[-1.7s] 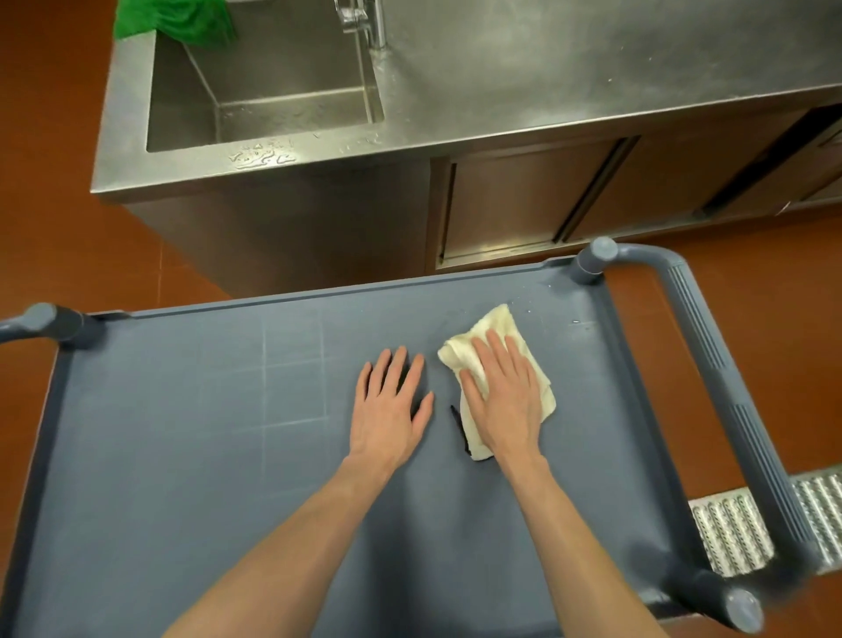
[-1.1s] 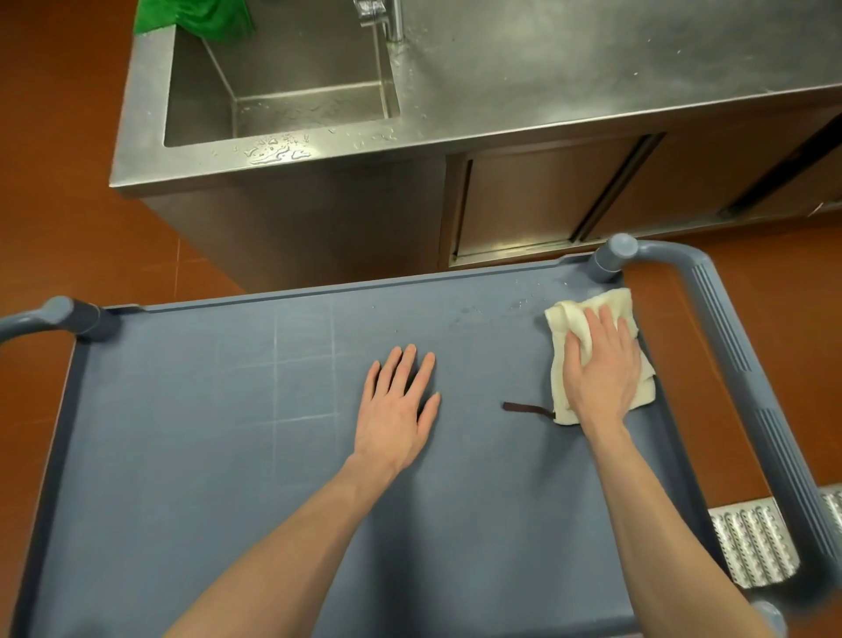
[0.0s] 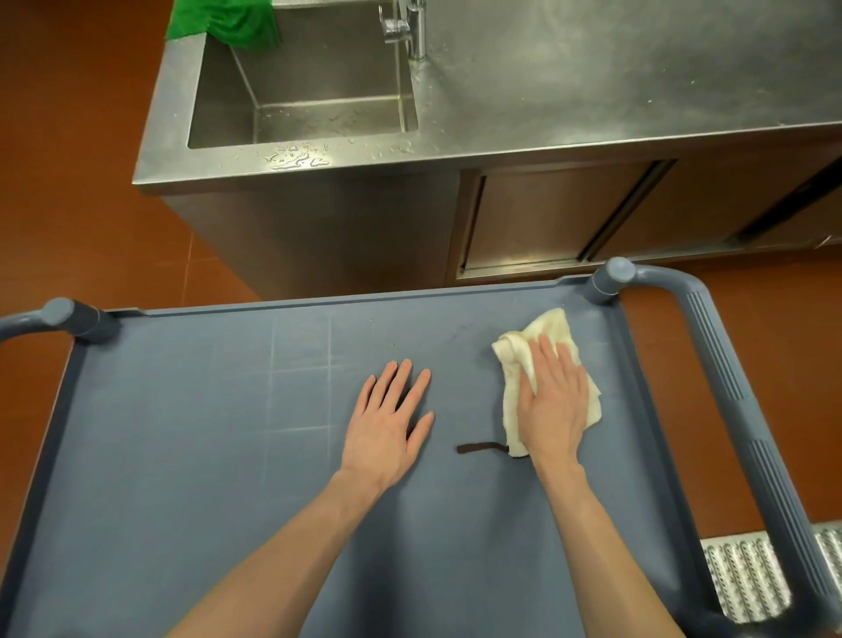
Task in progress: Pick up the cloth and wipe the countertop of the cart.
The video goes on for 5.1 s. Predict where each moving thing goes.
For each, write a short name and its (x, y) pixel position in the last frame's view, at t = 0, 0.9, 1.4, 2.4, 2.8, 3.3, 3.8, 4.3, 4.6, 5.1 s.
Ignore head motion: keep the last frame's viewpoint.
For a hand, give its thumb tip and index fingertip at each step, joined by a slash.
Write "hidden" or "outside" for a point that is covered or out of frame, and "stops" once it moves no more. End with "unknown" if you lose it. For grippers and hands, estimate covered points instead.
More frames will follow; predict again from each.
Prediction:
cream cloth with brown loop: (547, 380) (454, 343) (460, 342) (327, 349) (353, 355) (261, 348) (214, 354) (172, 352) (84, 356) (158, 351)
left hand: (427, 411)/(420, 371) (427, 407)/(421, 369) (304, 414)/(289, 378) (266, 422)/(249, 380) (221, 410)/(204, 388) (180, 416)/(172, 380) (104, 427)/(109, 403) (87, 442)/(84, 404) (94, 443)/(78, 410) (91, 443)/(79, 410)
right hand: (533, 373)/(536, 344) (432, 340)/(425, 312) (430, 336)/(441, 312) (303, 349)/(298, 321) (333, 348)/(336, 323) (240, 353)/(238, 330) (191, 361)/(194, 327) (149, 362)/(147, 335) (71, 382)/(49, 360) (130, 349)/(136, 340)

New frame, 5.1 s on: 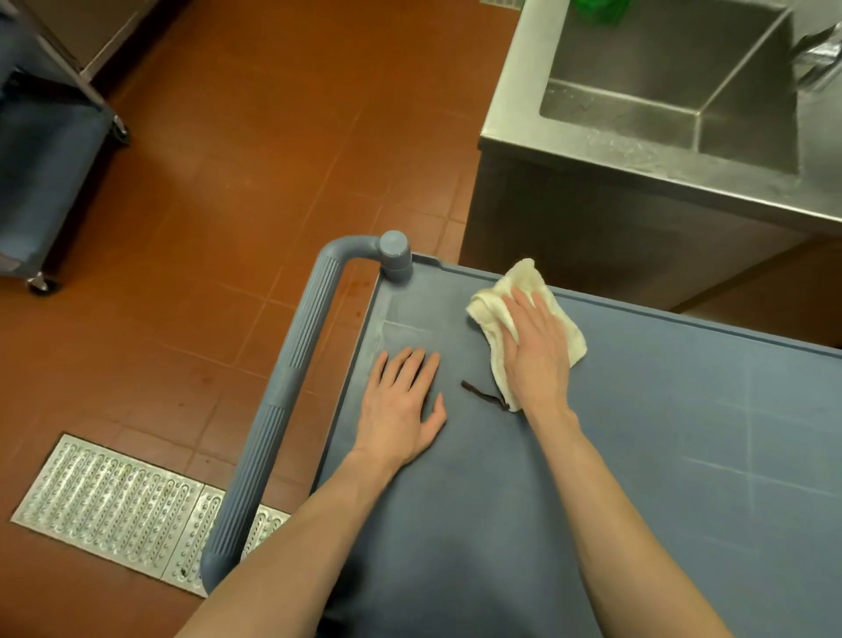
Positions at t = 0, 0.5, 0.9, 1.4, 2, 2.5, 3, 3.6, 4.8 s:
cream cloth with brown loop: (526, 330) (624, 364) (672, 369) (819, 399) outside (711, 371) (651, 408) outside hidden
left hand: (436, 391)/(429, 354) (502, 370)/(494, 344) (571, 357)/(567, 321) (569, 357)/(569, 321) (568, 359)/(568, 322) (589, 352)/(579, 322) (646, 355)/(647, 351) outside unknown
right hand: (506, 319)/(498, 307) (594, 347)/(607, 334) (654, 354)/(669, 331) (800, 381)/(832, 367) outside (727, 361)/(735, 346) (691, 386)/(669, 375) outside unknown

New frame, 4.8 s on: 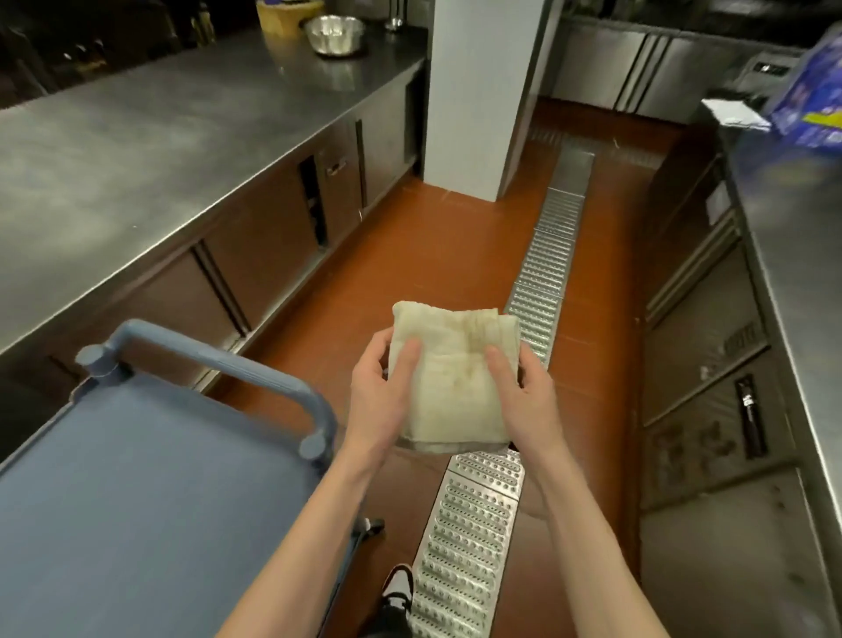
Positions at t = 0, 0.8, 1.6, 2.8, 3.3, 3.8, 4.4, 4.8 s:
cream cloth with brown loop: (454, 376) (647, 265) (751, 180) (792, 118) (805, 128) (800, 164) stops
left hand: (413, 340)/(418, 330) (618, 234)/(625, 230) (717, 164)/(725, 162) (775, 106)/(777, 107) (783, 127)/(799, 117) (778, 162)/(788, 157) (783, 157)/(784, 162) (823, 110)/(831, 118)
right hand: (488, 346)/(480, 350) (687, 260)/(674, 266) (780, 175)/(771, 177) (808, 123)/(807, 123) (819, 135)/(821, 136) (803, 175)/(824, 173) (820, 170)/(825, 181) outside

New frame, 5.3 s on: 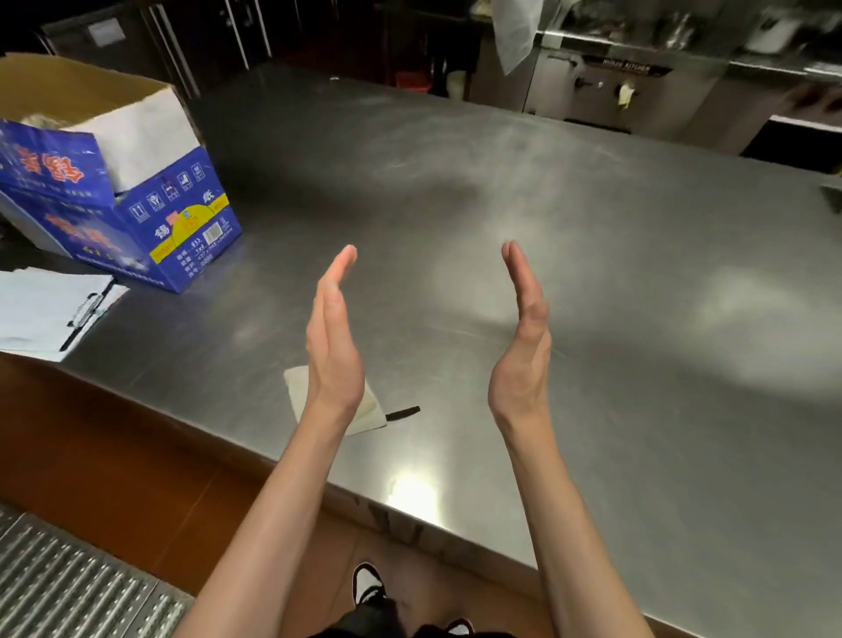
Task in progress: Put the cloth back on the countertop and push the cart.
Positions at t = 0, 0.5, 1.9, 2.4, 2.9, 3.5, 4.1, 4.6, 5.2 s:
left hand: (332, 288)/(348, 252) (541, 270)/(574, 249) unknown
right hand: (537, 294)/(511, 253) (786, 370)/(754, 313) unknown

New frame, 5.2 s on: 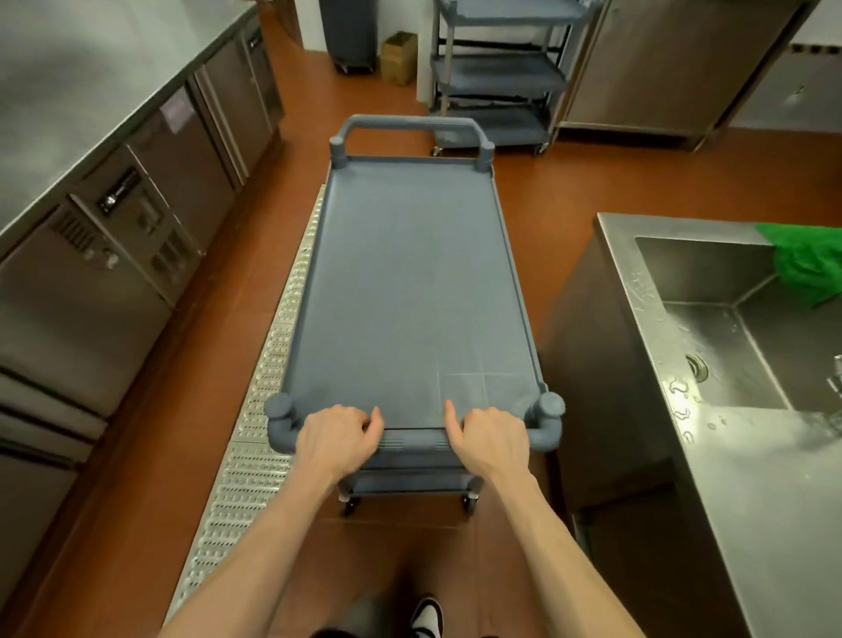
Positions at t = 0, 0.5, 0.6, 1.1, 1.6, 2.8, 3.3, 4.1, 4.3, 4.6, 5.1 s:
blue-gray three-shelf utility cart: (413, 283) (408, 243) (407, 233) (409, 195) (409, 160) (399, 100) (394, 82) (376, 59) (371, 54) (363, 47) (349, 36)
left hand: (377, 408)/(352, 437) (380, 324)/(356, 348) (380, 305)/(355, 327) (386, 228)/(366, 248) (393, 172)/(377, 189) (393, 88)/(382, 105) (400, 63)/(388, 80) (386, 39)/(380, 52) (380, 31)/(373, 43) (372, 21)/(367, 31) (364, 12)/(359, 21)
right hand: (447, 406)/(477, 449) (441, 322)/(462, 355) (438, 302)/(458, 334) (437, 223)/(451, 246) (439, 173)/(453, 192) (427, 84)/(441, 98) (428, 66)/(441, 75) (412, 38)/(423, 52) (406, 33)/(417, 44) (397, 21)/(408, 32) (386, 7)/(397, 18)

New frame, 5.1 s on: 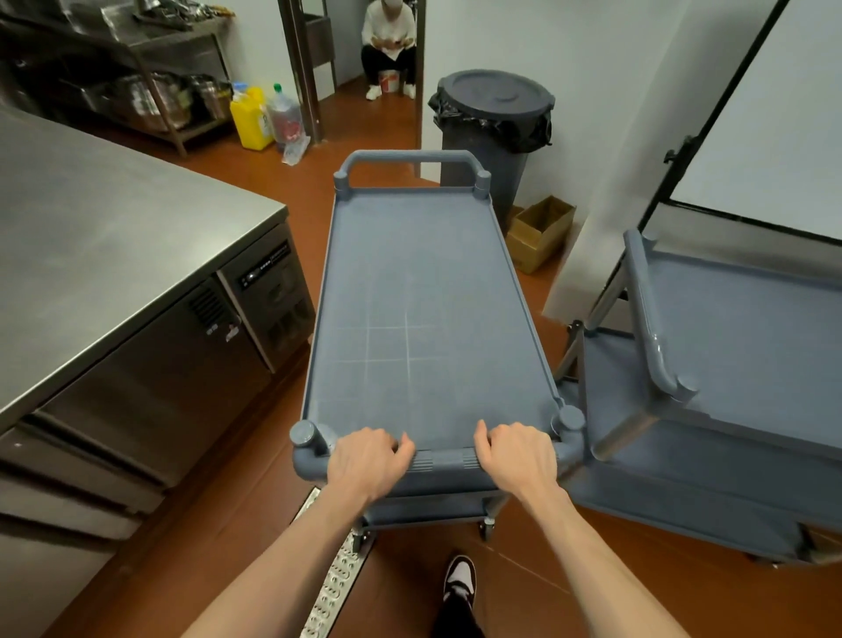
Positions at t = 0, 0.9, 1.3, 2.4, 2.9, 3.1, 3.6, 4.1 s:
blue-gray three-shelf utility cart: (421, 309) (411, 194) (391, 163) (353, 107) (327, 97) (309, 93) (271, 86) (247, 83)
left hand: (406, 433)/(378, 464) (408, 281)/(390, 306) (394, 235)/(379, 256) (362, 164)/(353, 182) (346, 146)/(338, 167) (332, 142)/(325, 163) (301, 132)/(297, 152) (283, 129)/(281, 145)
right hand: (479, 424)/(503, 464) (459, 270)/(478, 293) (438, 225)/(456, 245) (395, 152)/(409, 166) (373, 137)/(387, 149) (359, 131)/(373, 143) (329, 125)/(346, 129) (307, 117)/(325, 121)

